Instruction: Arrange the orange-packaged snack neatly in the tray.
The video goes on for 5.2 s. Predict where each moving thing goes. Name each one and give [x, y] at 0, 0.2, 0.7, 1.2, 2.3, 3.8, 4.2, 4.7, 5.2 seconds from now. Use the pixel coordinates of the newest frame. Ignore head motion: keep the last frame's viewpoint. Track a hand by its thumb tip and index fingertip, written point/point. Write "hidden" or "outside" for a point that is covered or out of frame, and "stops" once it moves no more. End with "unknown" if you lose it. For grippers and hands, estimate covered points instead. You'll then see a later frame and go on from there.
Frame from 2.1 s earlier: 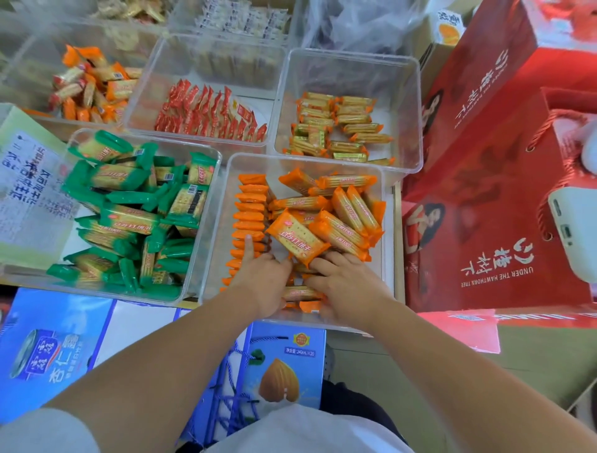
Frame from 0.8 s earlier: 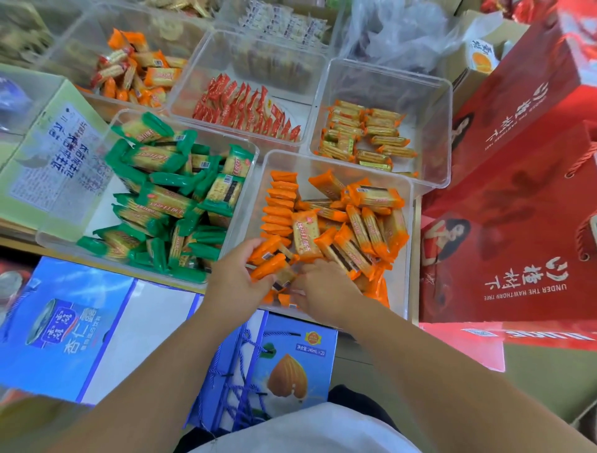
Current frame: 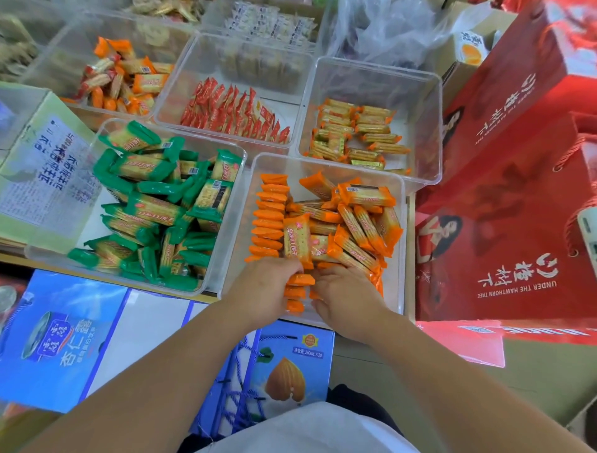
orange cracker packet: [298, 240] [298, 240] [298, 240] [298, 240] [298, 240] [298, 240] [298, 240] [280, 249] [278, 246]
handful of orange cracker packets: [298, 280] [297, 288] stops
left hand: [291, 294]/[301, 280] [300, 300]/[299, 277] [289, 297]/[292, 275] [287, 295]/[291, 282] [285, 296]/[288, 272] [285, 297]/[287, 264] stops
right hand: [310, 299]/[309, 289] [308, 299]/[308, 276] [303, 290]/[302, 273] [318, 285]/[306, 263] [305, 269]/[300, 254] [310, 264]/[301, 264] [298, 239]/[287, 241] [293, 246]/[286, 234] [294, 245]/[283, 232]

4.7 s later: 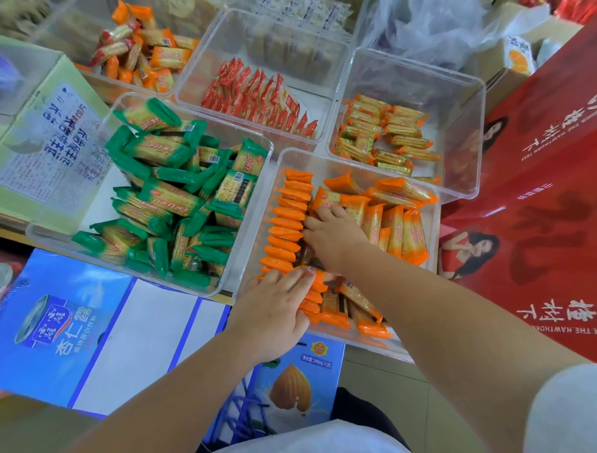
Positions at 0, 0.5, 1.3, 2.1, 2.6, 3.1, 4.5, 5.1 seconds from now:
orange cracker packet: [353, 209] [353, 209] [343, 228] [342, 193] stops
left hand: [303, 305]/[311, 268] [303, 306]/[312, 269] [303, 306]/[308, 275] [314, 305]/[310, 267] [324, 303]/[314, 256] [323, 302]/[315, 257] [331, 284]/[318, 232] [329, 287]/[317, 225]
right hand: [312, 249]/[305, 235] [315, 249]/[304, 234] [336, 275]/[335, 268] [341, 263]/[329, 231] [332, 251]/[321, 219] [317, 253]/[317, 214] [332, 268]/[335, 236] [338, 292]/[345, 279]

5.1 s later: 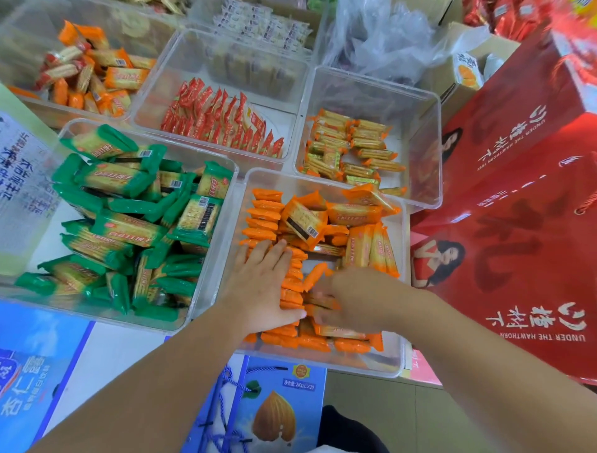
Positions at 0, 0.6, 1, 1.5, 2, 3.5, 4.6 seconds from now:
orange cracker packet: [303, 222] [321, 241] [330, 250] hidden hidden hidden hidden
right hand: [314, 315]/[320, 300] [281, 236]/[290, 210] [307, 261]/[305, 230] [323, 304]/[320, 268] [326, 333]/[318, 291] [302, 250]/[290, 235] [308, 242]/[298, 229]

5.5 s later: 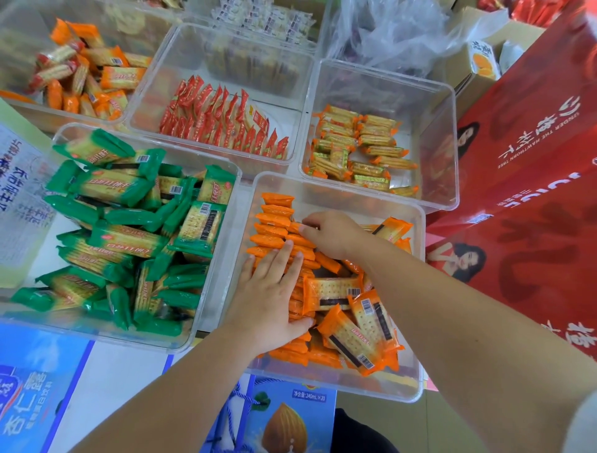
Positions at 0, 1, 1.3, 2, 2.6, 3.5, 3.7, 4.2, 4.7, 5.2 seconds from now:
left hand: [316, 316]/[298, 247] [314, 252]/[317, 214] [312, 246]/[306, 231] [309, 257]/[308, 231] [309, 247]/[310, 199] [278, 276]/[264, 238] [267, 287]/[243, 243] [269, 291]/[246, 246] [268, 295]/[248, 247] [272, 292]/[255, 246]
right hand: [302, 225]/[305, 225] [324, 269]/[334, 237] [332, 268]/[335, 241] [328, 224]/[314, 195] [334, 236]/[316, 226] [306, 208]/[305, 199] [314, 203]/[318, 209] [313, 201]/[304, 216] [306, 200]/[310, 220] [327, 277]/[336, 251]

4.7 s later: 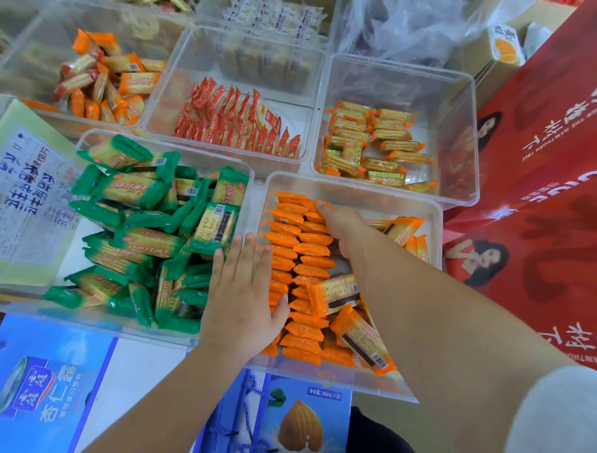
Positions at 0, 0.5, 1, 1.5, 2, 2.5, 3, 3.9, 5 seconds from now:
orange cracker packet: [363, 340] [363, 340] [389, 318] [369, 310] [368, 300] [304, 321] [266, 320] [287, 310] [291, 268]
bunch of orange cracker packets: hidden hidden hidden hidden hidden [358, 334] [340, 317] [364, 299] [313, 243]
left hand: [282, 294]/[262, 246] [286, 291]/[268, 245] [373, 365]/[380, 282] [373, 361]/[389, 296] [367, 331]/[385, 287] [335, 349]/[295, 288] [305, 328]/[264, 291] [315, 307]/[295, 279] [310, 308]/[287, 238]
right hand: [319, 198]/[323, 218] [341, 276]/[349, 249] [394, 362]/[412, 315] [397, 372]/[391, 322] [397, 365]/[405, 301] [356, 369]/[358, 299] [355, 347]/[330, 290] [346, 296]/[355, 254] [328, 248]/[345, 214]

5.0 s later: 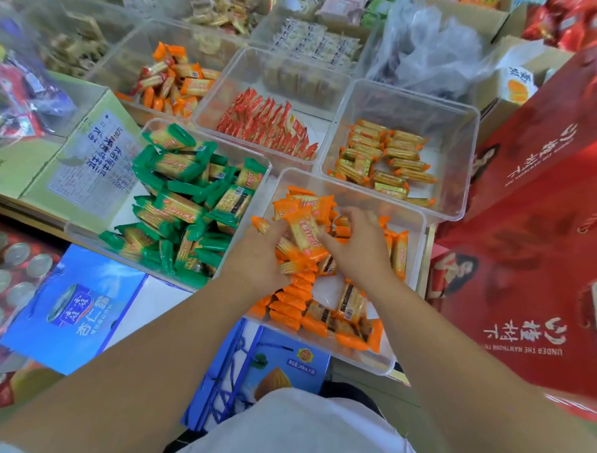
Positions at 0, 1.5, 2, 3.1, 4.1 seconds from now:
small stack of orange cracker packets: [334, 316] hidden [319, 319] [360, 258] [305, 196]
left hand: [295, 280]/[287, 221] [272, 282]/[283, 260] [288, 326]/[283, 317] [292, 237]/[282, 218] [281, 316]/[276, 294]
right hand: [317, 232]/[338, 209] [299, 330]/[303, 315] [308, 322]/[319, 330] [347, 263]/[342, 264] [340, 224]/[342, 234]

